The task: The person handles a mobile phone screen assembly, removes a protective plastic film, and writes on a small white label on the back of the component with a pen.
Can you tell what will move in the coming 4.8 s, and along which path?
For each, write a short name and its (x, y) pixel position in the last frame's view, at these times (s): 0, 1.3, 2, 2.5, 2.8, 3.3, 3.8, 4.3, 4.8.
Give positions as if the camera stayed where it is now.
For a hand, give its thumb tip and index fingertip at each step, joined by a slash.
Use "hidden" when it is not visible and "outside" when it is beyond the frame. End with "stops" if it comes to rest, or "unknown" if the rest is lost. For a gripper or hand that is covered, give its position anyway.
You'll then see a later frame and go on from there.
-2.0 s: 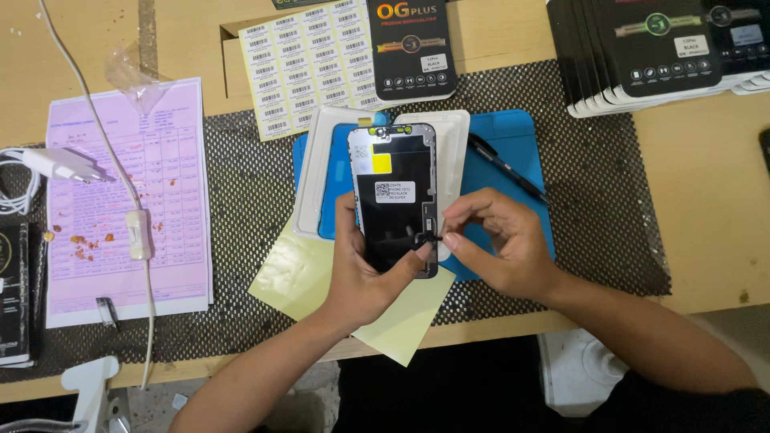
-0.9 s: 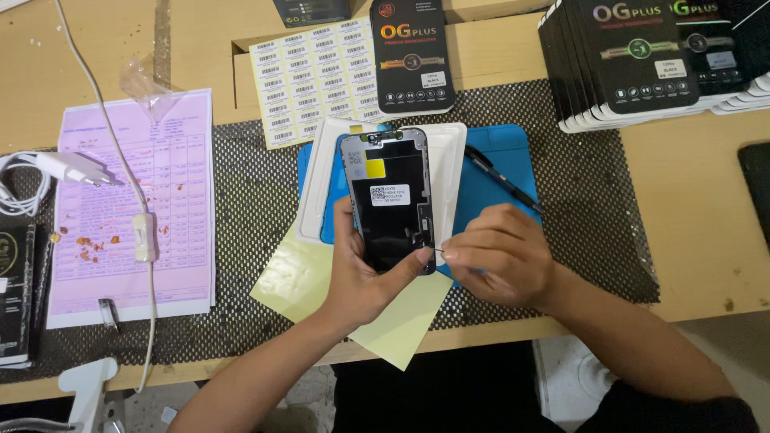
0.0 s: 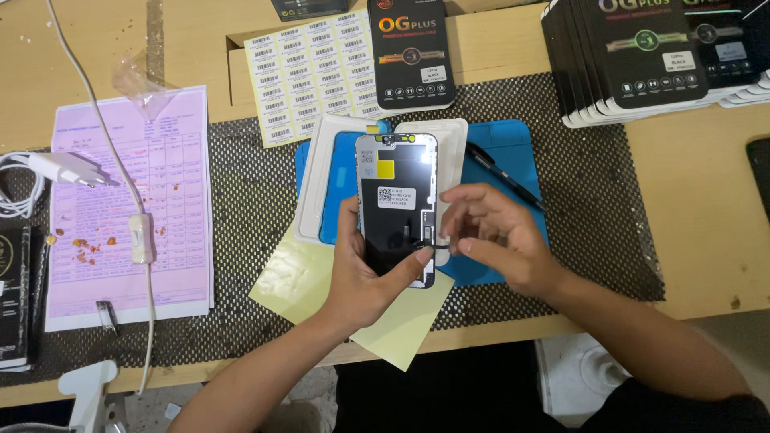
phone screen assembly: (396, 209) (412, 214) (407, 209) (400, 206) (400, 208) (397, 209) (397, 210) (409, 212) (404, 209)
left hand: (418, 252)/(382, 200) (418, 251)/(400, 211) (410, 252)/(397, 207) (415, 245)/(395, 199) (421, 246)/(388, 199) (417, 246)/(382, 207) (418, 250)/(389, 203) (420, 266)/(401, 210) (410, 248)/(393, 203)
right hand: (460, 241)/(442, 203) (436, 248)/(437, 236) (433, 242)/(441, 231) (440, 235)/(429, 222) (440, 239)/(425, 223) (439, 240)/(425, 225) (445, 249)/(427, 225) (434, 245)/(444, 236) (445, 237)/(438, 226)

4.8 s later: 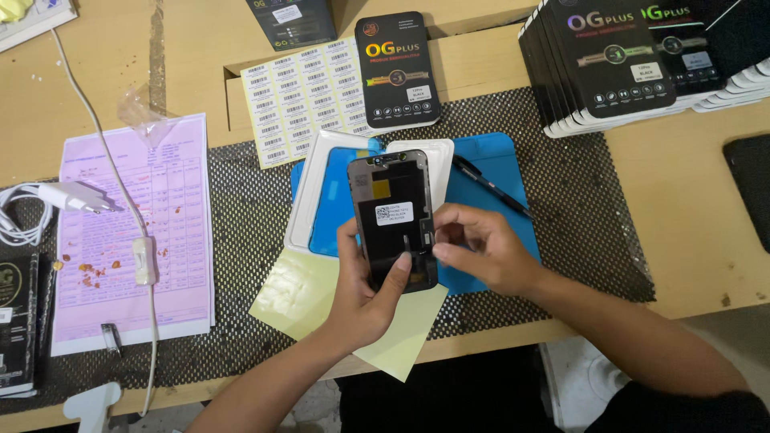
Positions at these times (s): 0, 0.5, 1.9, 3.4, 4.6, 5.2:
phone screen assembly: (392, 221) (388, 220) (384, 227) (426, 201) (424, 184) (425, 190)
clear OG Plus printed protective film: hidden hidden hidden (426, 201) (457, 253) (437, 278)
left hand: (399, 259)/(382, 216) (404, 267)/(377, 217) (405, 264)/(367, 219) (397, 244)/(394, 201) (404, 267)/(369, 191) (392, 265)/(362, 196)
right hand: (433, 246)/(425, 236) (427, 257)/(418, 231) (444, 261)/(418, 234) (499, 171)/(498, 159) (542, 226)/(541, 217) (519, 272)/(519, 265)

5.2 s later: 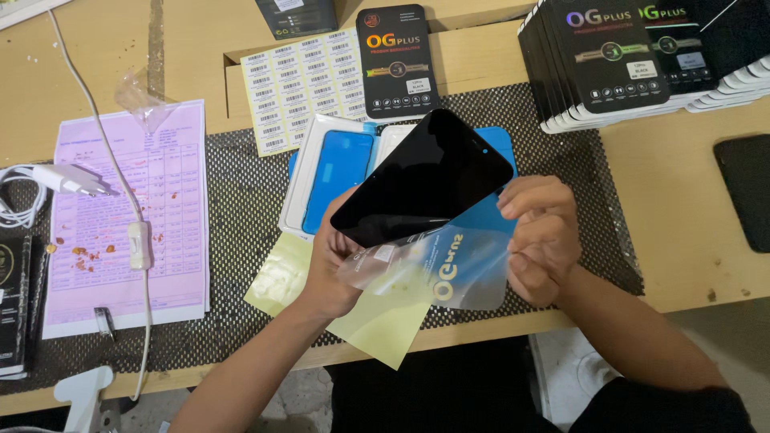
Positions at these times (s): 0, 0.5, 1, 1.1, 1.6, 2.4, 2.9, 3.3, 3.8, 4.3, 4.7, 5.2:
phone screen assembly: (423, 180) (404, 162) (440, 226) (438, 226) (431, 220) (415, 189) (393, 177) (418, 176) (414, 182) (439, 191) (437, 220) (432, 228)
clear OG Plus printed protective film: (433, 266) (435, 231) (443, 208) (442, 208) (432, 213) (436, 198) (393, 177) (418, 176) (414, 182) (439, 191) (437, 220) (432, 228)
left hand: (389, 254)/(361, 184) (391, 243)/(361, 182) (394, 228)/(409, 236) (390, 222)/(410, 235) (365, 198)/(396, 198) (363, 215)/(381, 188) (332, 209)/(359, 173) (366, 229)/(376, 187) (366, 231)/(378, 189) (393, 238)/(394, 190) (422, 257)/(409, 215) (400, 235)/(414, 249)
right hand: (514, 261)/(514, 254) (518, 203)/(518, 210) (511, 167)/(513, 175) (512, 170)/(512, 177) (511, 198)/(516, 200) (518, 182)/(518, 188) (517, 165)/(503, 159) (413, 274)/(386, 243) (468, 185)/(462, 127) (468, 193)/(459, 164) (444, 209)/(443, 194) (443, 217)/(437, 197)

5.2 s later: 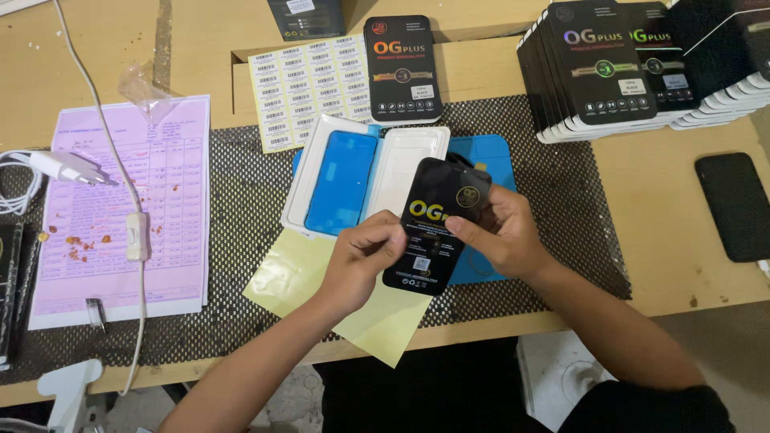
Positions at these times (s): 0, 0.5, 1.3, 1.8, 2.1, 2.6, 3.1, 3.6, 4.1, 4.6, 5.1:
phone screen assembly: (437, 226) (432, 239) (421, 273) (418, 277) (418, 274) (421, 279) (416, 275) (416, 223) (416, 205) (331, 172) (293, 165)
clear OG Plus printed protective film: (437, 226) (432, 239) (421, 273) (418, 277) (418, 274) (421, 279) (416, 275) (416, 223) (416, 205) hidden hidden
left hand: (406, 231)/(419, 246) (407, 235)/(420, 254) (408, 237)/(404, 269) (383, 218)/(396, 262) (388, 216)/(387, 267) (402, 225)/(390, 276) (394, 220)/(385, 270) (399, 228)/(394, 198) (443, 277)/(397, 181) (325, 218)/(330, 184) (328, 202)/(278, 167)
right hand: (447, 216)/(442, 197) (442, 233)/(433, 208) (425, 264)/(410, 247) (422, 269)/(407, 250) (421, 265)/(405, 246) (430, 237)/(428, 266) (433, 226)/(434, 267) (437, 237)/(421, 216) (437, 250)/(419, 207) (422, 234)/(411, 217) (413, 261)/(413, 245)

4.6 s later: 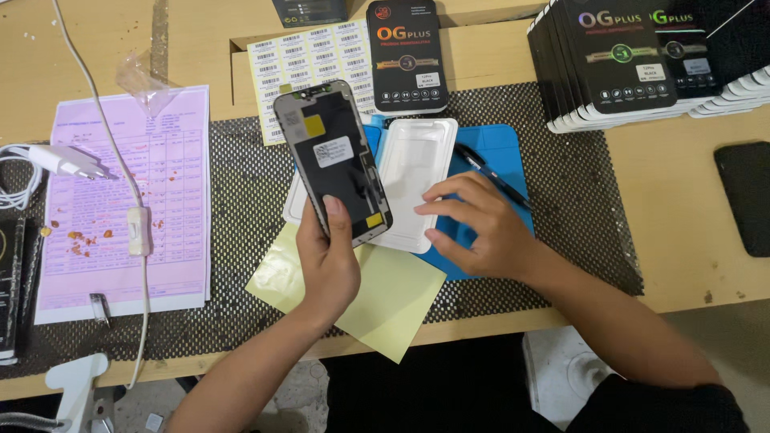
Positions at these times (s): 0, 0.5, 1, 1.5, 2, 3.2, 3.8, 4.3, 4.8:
phone screen assembly: (333, 164) (293, 157) (265, 167) (211, 155) (218, 107) (247, 139) (260, 156) (271, 164) (224, 155)
white clamshell tray with blue insert: (373, 180) (373, 180) (383, 178) (404, 170) (445, 185) stops
yellow label backing sheets: (346, 287) (346, 287) (346, 287) (346, 287) (346, 287) (346, 287) (349, 298) (366, 336) (386, 300)
left hand: (327, 212)/(332, 176) (330, 196)/(277, 159) (331, 203)/(266, 169) (296, 206)/(224, 169) (278, 151)/(218, 114) (274, 168)/(246, 136) (291, 180)/(263, 151) (301, 184)/(277, 159) (265, 177)/(222, 149)
right hand: (428, 228)/(416, 211) (418, 255)/(418, 239) (435, 246)/(439, 225) (456, 224)/(473, 212) (440, 279)/(431, 240) outside (382, 372)/(356, 327) (393, 351)/(370, 307) unknown

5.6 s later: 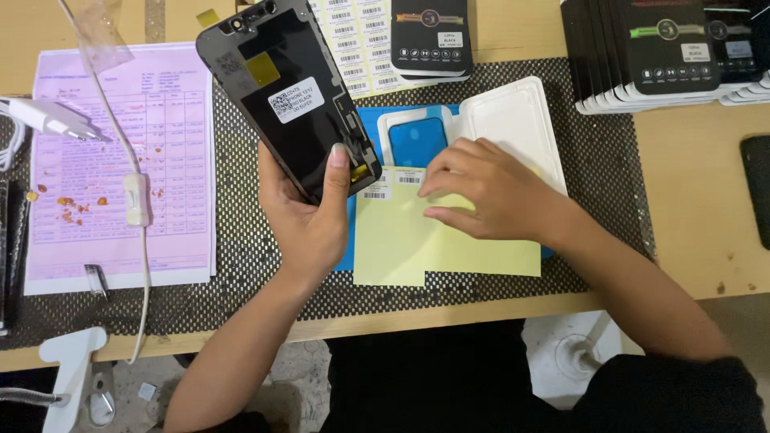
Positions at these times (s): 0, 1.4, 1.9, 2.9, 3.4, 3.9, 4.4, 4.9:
phone screen assembly: (290, 103) (303, 107) (305, 107) (309, 104) (307, 105) (308, 107) (305, 103) (364, 124)
yellow label backing sheets: (443, 229) (409, 231) (410, 233) (411, 246) (407, 254) (398, 257) (390, 263) (387, 265)
left hand: (337, 144)/(299, 105) (342, 150)/(322, 133) (344, 150)/(326, 134) (344, 142)/(324, 120) (343, 145)/(324, 126) (345, 151)/(326, 133) (341, 142)/(321, 120) (388, 165)/(372, 134)
right hand: (426, 212)/(428, 192) (371, 164)/(382, 165) (372, 159)/(381, 167) (371, 188)/(383, 164) (383, 209)/(399, 186) (381, 207)/(402, 187) (382, 217)/(396, 200) (467, 167)/(451, 165)

